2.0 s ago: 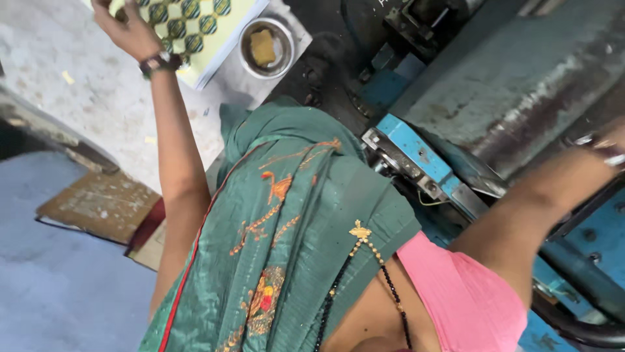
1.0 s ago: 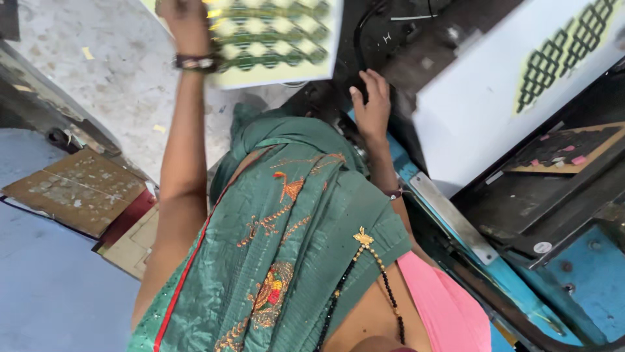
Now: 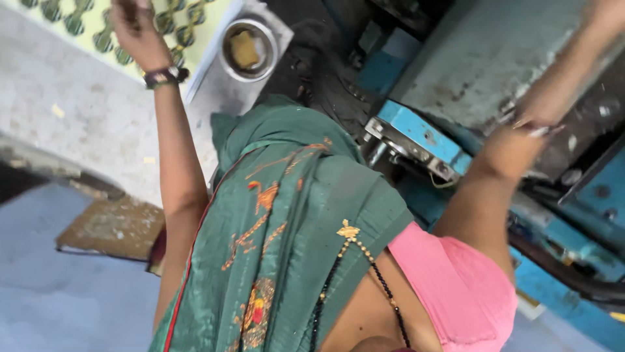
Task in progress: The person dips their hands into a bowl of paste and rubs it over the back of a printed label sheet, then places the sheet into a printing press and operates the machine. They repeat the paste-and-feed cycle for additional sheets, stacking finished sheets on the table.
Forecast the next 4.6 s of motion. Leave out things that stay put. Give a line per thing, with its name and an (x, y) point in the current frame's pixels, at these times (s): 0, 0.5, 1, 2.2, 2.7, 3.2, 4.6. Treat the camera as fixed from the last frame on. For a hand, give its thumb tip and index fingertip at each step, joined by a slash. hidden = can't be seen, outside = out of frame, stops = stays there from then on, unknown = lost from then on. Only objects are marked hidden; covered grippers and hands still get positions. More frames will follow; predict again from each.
printed label sheet: hidden hidden (262, 28) (138, 18) (138, 18) hidden hidden
printed label sheet: hidden hidden hidden hidden outside (209, 41) (124, 17)
left hand: outside (301, 34)/(300, 18) outside outside outside (124, 18)/(106, 8) (251, 15)/outside

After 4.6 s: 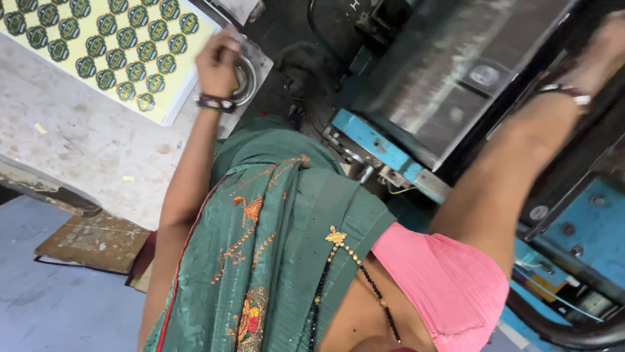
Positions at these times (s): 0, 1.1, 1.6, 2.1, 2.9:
printed label sheet: hidden (159, 64) (154, 59) (113, 46) hidden
left hand: (229, 48)/(229, 32) (96, 61)/(68, 53) (85, 37)/(50, 45) (209, 38)/(205, 29) (123, 39)/(111, 34)
right hand: (579, 17)/(603, 7) (274, 94)/(271, 72) (395, 45)/(399, 33) (596, 19)/(606, 17) (314, 84)/(316, 66)

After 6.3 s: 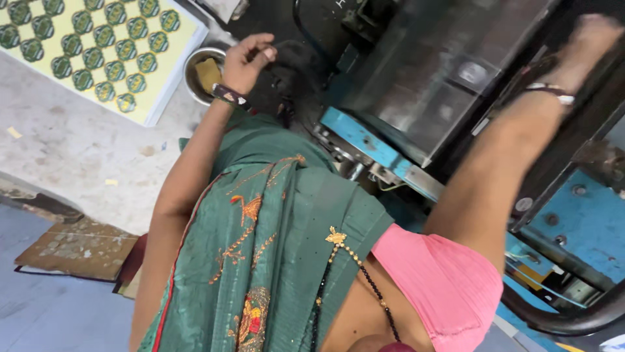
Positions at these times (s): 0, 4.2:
right hand: (579, 21)/(589, 14) (591, 21)/(600, 11)

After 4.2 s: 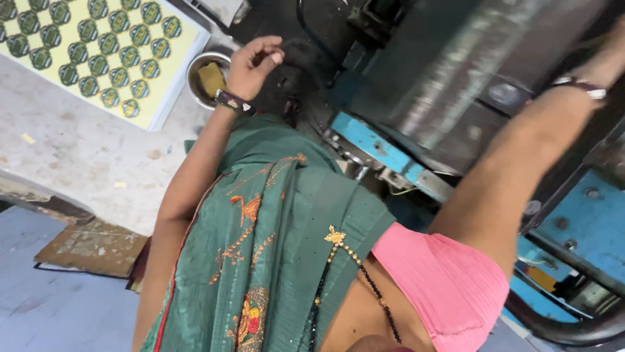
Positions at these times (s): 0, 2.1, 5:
left hand: (275, 56)/(276, 41) (178, 43)/(166, 24) (97, 50)/(89, 43)
right hand: (594, 17)/(603, 6) (585, 4)/outside (255, 97)/(255, 72)

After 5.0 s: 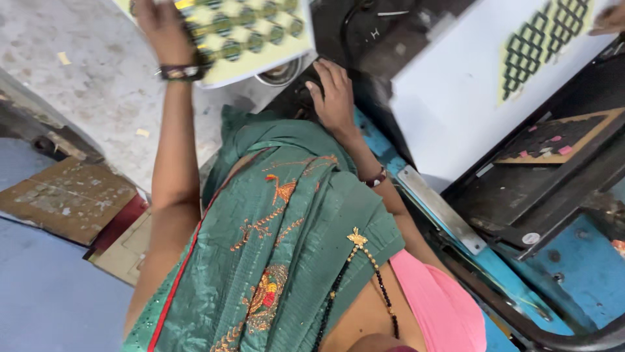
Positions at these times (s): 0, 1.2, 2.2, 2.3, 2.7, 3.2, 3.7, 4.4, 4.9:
printed label sheet: (242, 31) outside outside hidden hidden hidden hidden hidden hidden
printed label sheet: hidden hidden (228, 13) (187, 10) (179, 0) outside outside hidden hidden
printed label sheet: hidden hidden hidden hidden hidden hidden (479, 51) (201, 24) (197, 20)
left hand: outside outside (176, 0)/outside (147, 14)/outside outside outside (339, 46)/(341, 32) (128, 3)/outside outside
right hand: (308, 84)/(315, 62) (513, 72)/(514, 73) (343, 69)/(351, 49) (335, 71)/(343, 50) (327, 77)/(333, 54) (572, 103)/(579, 100) (473, 71)/(481, 72) (324, 85)/(329, 63) (384, 75)/(388, 64)

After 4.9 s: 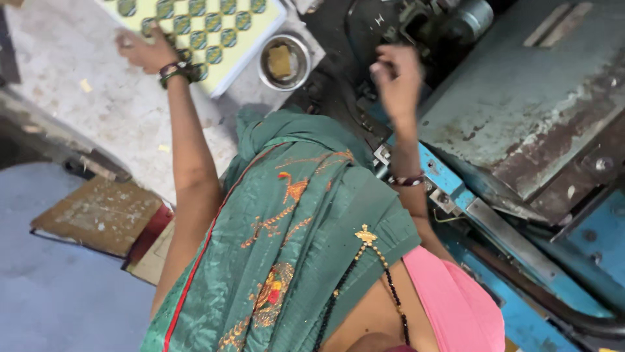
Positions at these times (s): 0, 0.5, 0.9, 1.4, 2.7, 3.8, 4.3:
printed label sheet: (200, 29) (161, 12) (161, 12) (161, 12) hidden hidden hidden
printed label sheet: hidden hidden (521, 34) (285, 37) outside hidden hidden
left hand: (149, 13)/(106, 20) (315, 40)/(318, 26) (343, 44)/(343, 29) (227, 4)/outside (270, 15)/outside (152, 21)/(120, 7) (153, 13)/(112, 7)

